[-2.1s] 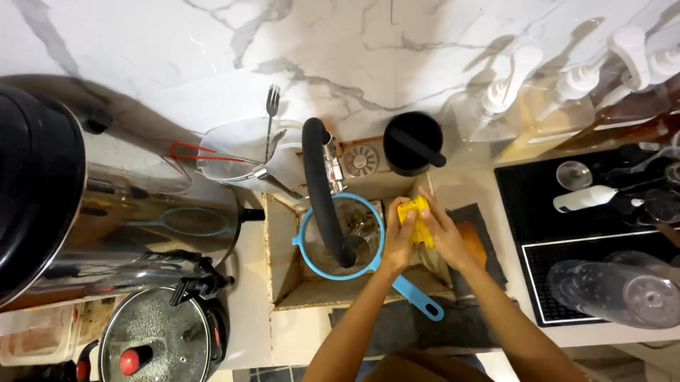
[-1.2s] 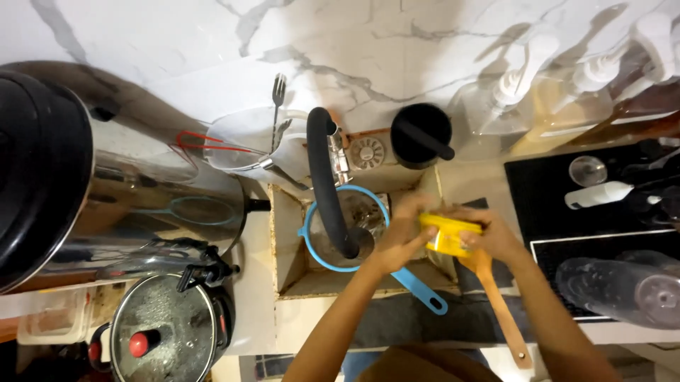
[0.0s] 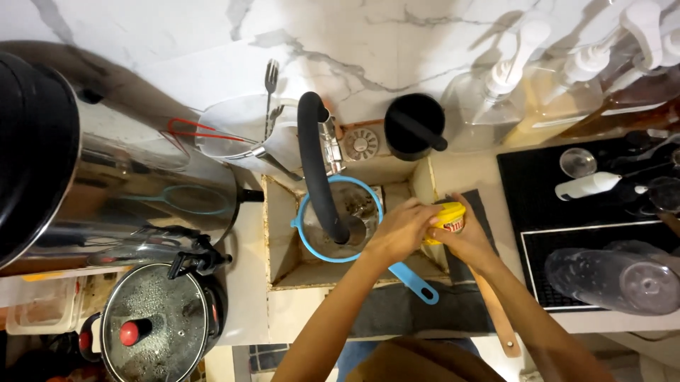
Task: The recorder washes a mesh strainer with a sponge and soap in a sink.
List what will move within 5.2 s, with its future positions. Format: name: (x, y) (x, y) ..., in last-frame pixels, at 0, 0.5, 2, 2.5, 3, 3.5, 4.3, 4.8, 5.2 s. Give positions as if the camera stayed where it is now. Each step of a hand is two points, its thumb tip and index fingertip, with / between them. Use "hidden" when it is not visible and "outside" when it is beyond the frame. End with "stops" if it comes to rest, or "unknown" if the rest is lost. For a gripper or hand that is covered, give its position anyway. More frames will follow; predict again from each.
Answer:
blue-rimmed mesh strainer: (340, 219) (340, 219) (340, 219) (340, 219) (340, 219) (340, 219) (347, 216) (341, 234) (327, 232)
yellow-green sponge: hidden hidden (463, 187) (463, 173) (463, 168) (413, 204) (411, 214) (410, 221) (323, 225)
yellow dish soap tub: (447, 222) (452, 210) (465, 186) (458, 173) (456, 181) stops
yellow tub lid: (446, 213) (443, 198) (449, 176) (450, 190) stops
left hand: (433, 220)/(438, 208) (426, 216)/(426, 197) (441, 197)/(433, 170) (434, 201)/(422, 185) (314, 182)/(330, 180) (346, 174)/(337, 170) (340, 260)/(332, 252) (312, 244)/(323, 234) (307, 230)/(321, 228)
right hand: (434, 231)/(455, 195) (439, 210)/(456, 197) (491, 169)/(486, 172) (459, 192)/(464, 168) (456, 177)/(461, 161) (407, 200)/(403, 189) (374, 229)/(369, 215) (389, 237)/(395, 218) (326, 245)/(315, 231)

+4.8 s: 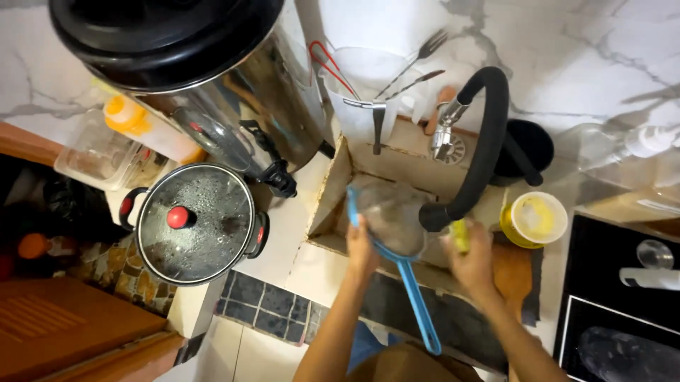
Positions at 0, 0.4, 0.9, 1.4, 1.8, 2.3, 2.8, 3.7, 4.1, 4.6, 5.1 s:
blue-rimmed mesh strainer: (390, 219) (381, 211) (390, 212) (392, 216) (387, 217) (387, 218) (386, 220) (369, 246) (363, 242) (364, 230) (374, 236)
yellow-green sponge: (459, 236) (386, 201) (411, 203) (392, 204) (388, 208) (388, 177) (387, 180) (384, 231) (377, 218) (376, 263) (384, 252)
left hand: (362, 215)/(373, 211) (368, 199)/(380, 204) (362, 205)/(376, 202) (372, 209)/(376, 212) (365, 211)/(373, 219) (363, 215)/(369, 225) (352, 219)/(365, 226) (344, 234)/(358, 231) (322, 242)/(346, 227) (332, 273)/(344, 244) (350, 230)/(365, 233)
right hand: (437, 240)/(450, 226) (388, 220)/(382, 203) (411, 215)/(408, 197) (398, 210)/(398, 193) (385, 211)/(381, 197) (391, 187)/(390, 178) (392, 188)/(389, 184) (371, 228)/(379, 222) (376, 213)/(379, 213) (370, 269)/(366, 250) (377, 260)/(373, 244)

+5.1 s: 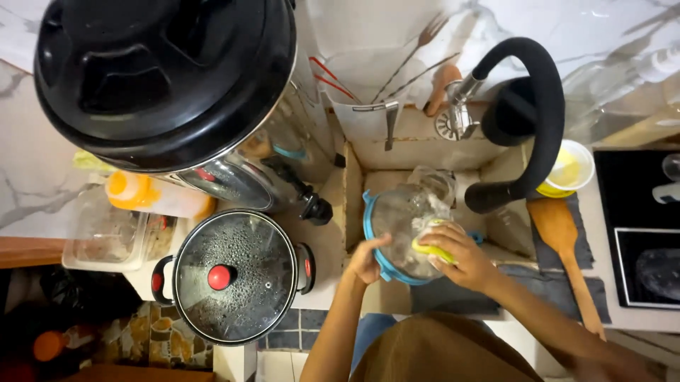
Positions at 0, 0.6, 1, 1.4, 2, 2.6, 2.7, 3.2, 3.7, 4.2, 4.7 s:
blue-rimmed mesh strainer: (411, 233) (405, 241) (421, 242) (427, 243) (413, 243) (418, 253) (412, 253) (403, 251) (407, 253) (401, 247) (402, 247)
yellow-green sponge: (432, 248) (417, 235) (423, 247) (424, 239) (432, 269) (406, 187) (395, 208) (385, 213) (387, 211) (415, 229) (393, 217)
left hand: (386, 236)/(400, 233) (391, 261)/(401, 240) (396, 263)/(407, 239) (400, 248)/(413, 231) (389, 242)/(397, 224) (403, 268)/(405, 245) (389, 264)/(395, 238) (376, 261)/(384, 238) (388, 263)/(391, 231) (377, 257)/(382, 229) (378, 257)/(382, 231)
right hand: (433, 259)/(424, 244) (409, 244)/(405, 223) (425, 262)/(420, 248) (420, 248)/(424, 230) (420, 263)/(428, 254) (405, 193)/(414, 184) (398, 211)/(401, 194) (388, 216)/(383, 199) (389, 208)/(394, 199) (417, 246)/(414, 225) (406, 229)/(405, 208)

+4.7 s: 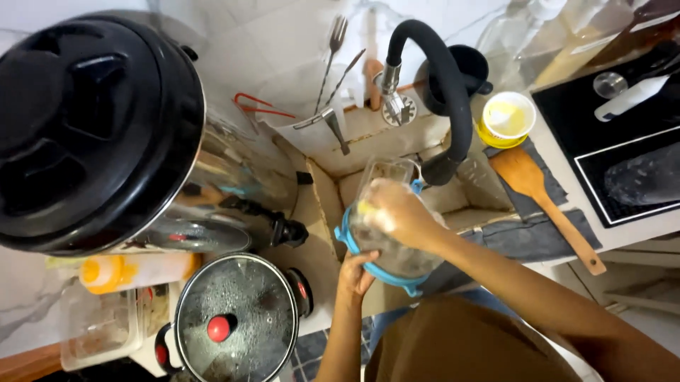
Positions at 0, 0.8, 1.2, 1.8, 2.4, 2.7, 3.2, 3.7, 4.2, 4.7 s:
blue-rimmed mesh strainer: (393, 237) (394, 245) (397, 237) (395, 224) (393, 231) (388, 233) (390, 229) (393, 223) (395, 224) (407, 223)
yellow-green sponge: (371, 211) (397, 181) (371, 222) (363, 206) (406, 228) (402, 191) (383, 209) (380, 191) (368, 193) (368, 197)
left hand: (373, 253)/(370, 227) (370, 256)/(373, 244) (382, 250)/(383, 242) (383, 240)/(376, 226) (380, 244)/(369, 229) (374, 248)/(371, 238) (379, 242)/(371, 227) (385, 238)/(373, 219) (366, 220)/(369, 210) (395, 240)/(389, 222)
right hand: (386, 218)/(379, 199) (386, 196)/(391, 186) (377, 226)/(368, 217) (385, 221)/(367, 212) (407, 228)/(397, 219) (399, 201)/(399, 184) (387, 216)/(378, 211) (393, 195)/(375, 176) (369, 190)/(375, 172) (381, 213)/(380, 200)

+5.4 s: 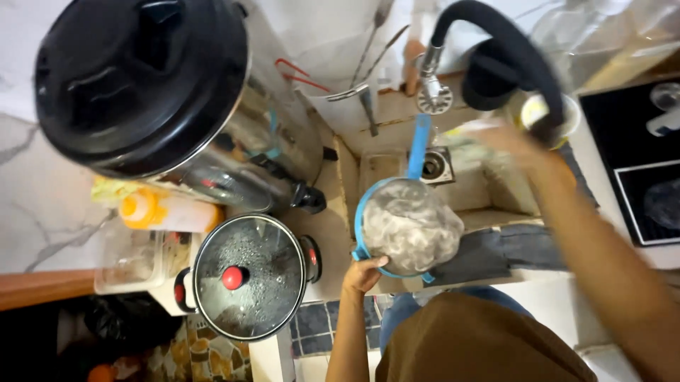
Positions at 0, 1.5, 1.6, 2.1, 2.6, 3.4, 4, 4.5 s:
blue-rimmed mesh strainer: (408, 227) (414, 221) (409, 216) (407, 223) (410, 207) (423, 201) (431, 213) (430, 205)
yellow-green sponge: (459, 133) (446, 166) (441, 180) (457, 184) (456, 190) hidden hidden hidden
left hand: (384, 258)/(386, 234) (384, 230)/(385, 214) (381, 221)/(379, 206) (362, 223)/(373, 215) (367, 208)/(365, 203) (437, 212)/(397, 174) (446, 231)/(409, 192) (451, 229)/(411, 191)
right hand: (463, 136)/(448, 138) (443, 177)/(439, 165) (439, 191)/(437, 173) (453, 189)/(449, 181) (450, 186)/(433, 184) (443, 163)/(427, 174) (479, 176)/(459, 182) (476, 184)/(454, 187)

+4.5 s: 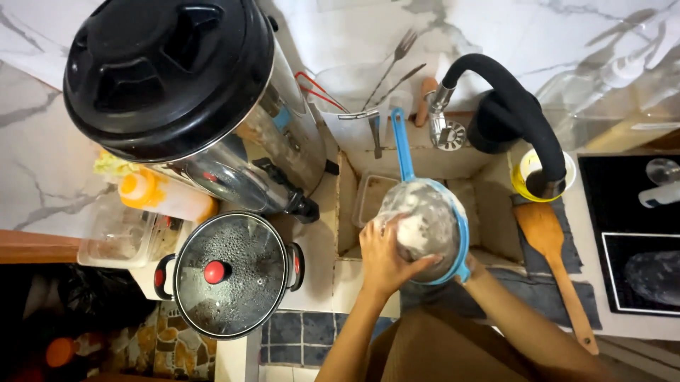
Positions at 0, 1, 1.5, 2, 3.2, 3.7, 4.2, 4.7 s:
blue-rimmed mesh strainer: (421, 230) (431, 240) (423, 236) (389, 239) (413, 243) (427, 233) (419, 239) (391, 244)
yellow-green sponge: hidden hidden hidden (477, 245) (455, 201) (411, 213) (430, 212) (474, 212)
left hand: (437, 257)/(405, 213) (440, 245)/(430, 220) (369, 245)/(373, 237) (333, 240)/(357, 230) (393, 242)/(395, 227) (419, 246)/(422, 228) (412, 257)/(415, 238) (387, 265)/(387, 245)
right hand: (469, 217)/(448, 217) (442, 224)/(422, 214) (441, 247)/(425, 224) (469, 237)/(462, 228) (433, 205)/(427, 192) (416, 212)/(409, 194) (435, 207)/(445, 186) (460, 222)/(450, 207)

